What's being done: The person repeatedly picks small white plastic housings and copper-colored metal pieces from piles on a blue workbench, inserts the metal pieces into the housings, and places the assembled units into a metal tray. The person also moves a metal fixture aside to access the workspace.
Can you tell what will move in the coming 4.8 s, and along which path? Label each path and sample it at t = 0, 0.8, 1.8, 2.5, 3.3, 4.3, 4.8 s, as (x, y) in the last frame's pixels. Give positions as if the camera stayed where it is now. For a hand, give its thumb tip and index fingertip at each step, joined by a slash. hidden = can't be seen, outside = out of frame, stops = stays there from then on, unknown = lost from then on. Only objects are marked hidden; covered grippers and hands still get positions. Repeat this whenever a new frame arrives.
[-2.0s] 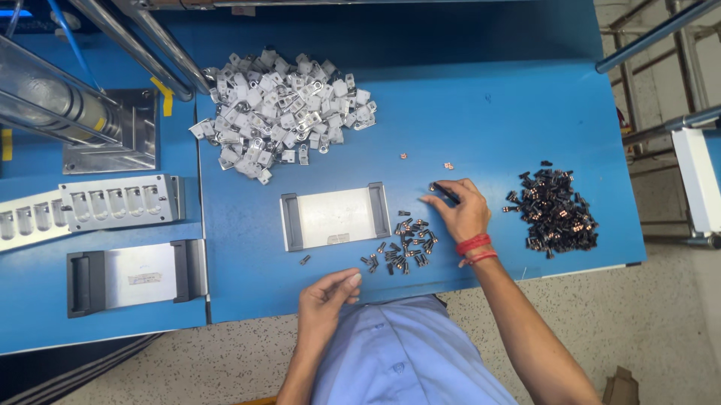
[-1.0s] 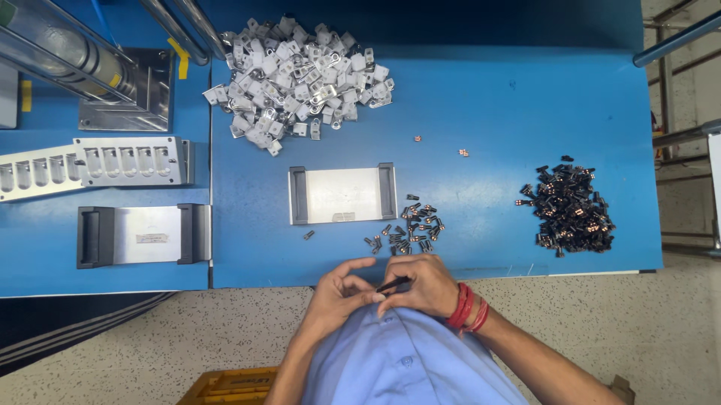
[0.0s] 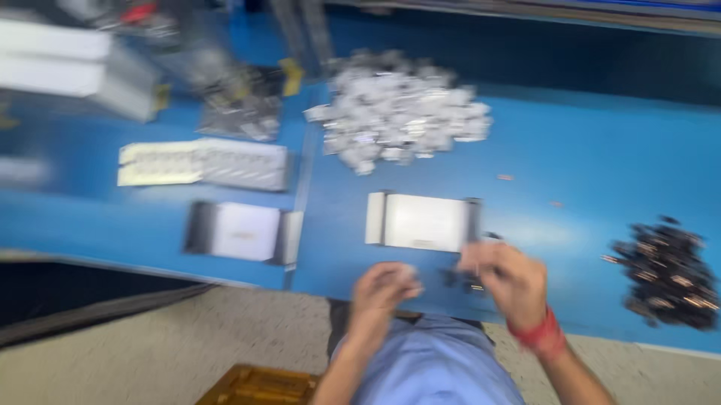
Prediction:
black tweezers: (453, 271) (403, 299) (433, 320) (417, 323) (411, 299) (445, 317) (441, 281)
five-slot metal fixture plate: (242, 164) (191, 192) (392, 220) stops
bunch of white plastic housings: (360, 142) (360, 142) (310, 156) (315, 198) (302, 214) stops
white housing with metal tab: hidden hidden hidden hidden (330, 278) (349, 240) (355, 229)
small black and copper piece: hidden hidden hidden hidden (369, 296) (360, 249) (356, 223)
left hand: (404, 276)/(404, 269) (241, 219)/(212, 151) (314, 202)/(302, 173) (317, 189)/(311, 166) (345, 280)/(351, 258) (362, 247)/(359, 223) (282, 261)/(285, 232)
right hand: (473, 264)/(468, 255) (386, 295)/(389, 278) (413, 315)/(420, 306) (401, 325)/(407, 312) (378, 311)/(389, 303) (429, 317)/(438, 305) (424, 281)/(433, 266)

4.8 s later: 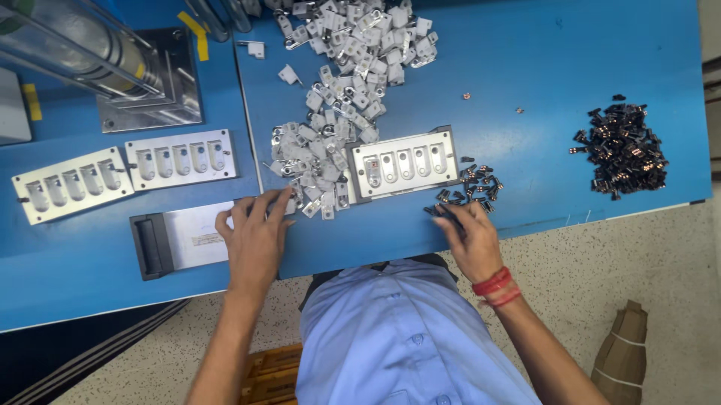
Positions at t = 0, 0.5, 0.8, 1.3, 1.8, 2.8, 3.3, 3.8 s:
black tweezers: (453, 218) (441, 240) (460, 244) (436, 236) (432, 237) (441, 244) (431, 238) (487, 222)
white housing with metal tab: (287, 206) (375, 230) (383, 233) (396, 237) (391, 237) (396, 228) (401, 228) (385, 161)
small black and copper piece: hidden (412, 239) (427, 238) (414, 236) (403, 235) (397, 228) (396, 227) hidden
left hand: (288, 223)/(287, 193) (383, 243)/(369, 208) (399, 235)/(384, 215) (401, 253)/(412, 223) (393, 247)/(407, 221) (399, 237)/(405, 210) (394, 238)/(407, 215) (377, 167)/(361, 136)
right hand: (436, 222)/(442, 205) (422, 246)/(418, 232) (433, 251)/(435, 233) (405, 246)/(415, 231) (411, 241)/(414, 223) (451, 254)/(456, 248) (429, 248)/(430, 236) (475, 225)/(472, 211)

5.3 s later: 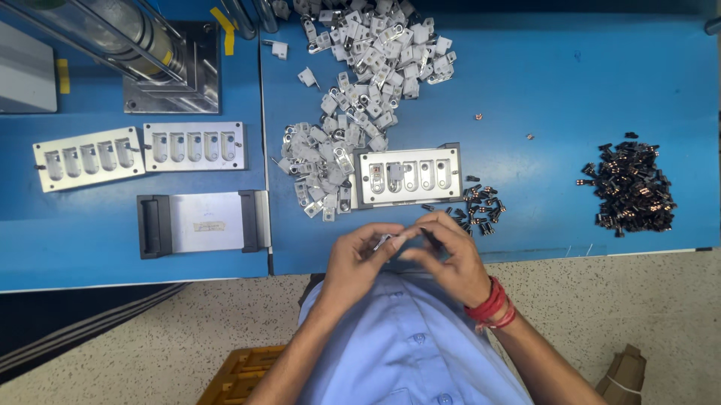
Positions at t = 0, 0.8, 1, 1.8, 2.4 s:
black tweezers: (430, 240) (424, 261) (437, 249) (479, 215) (406, 258)
white housing with metal tab: (384, 242) (390, 249) (387, 239) (401, 174) (401, 174)
white housing with metal tab: (313, 208) (313, 208) (313, 208) (325, 213) (365, 249)
left hand: (402, 242)/(403, 230) (398, 258)/(409, 235) (395, 253)/(406, 221) (331, 232)/(328, 215) (375, 253)/(369, 235)
right hand: (405, 254)/(406, 234) (427, 283)/(426, 270) (448, 253)/(437, 243) (451, 207)/(464, 200) (392, 266)/(387, 246)

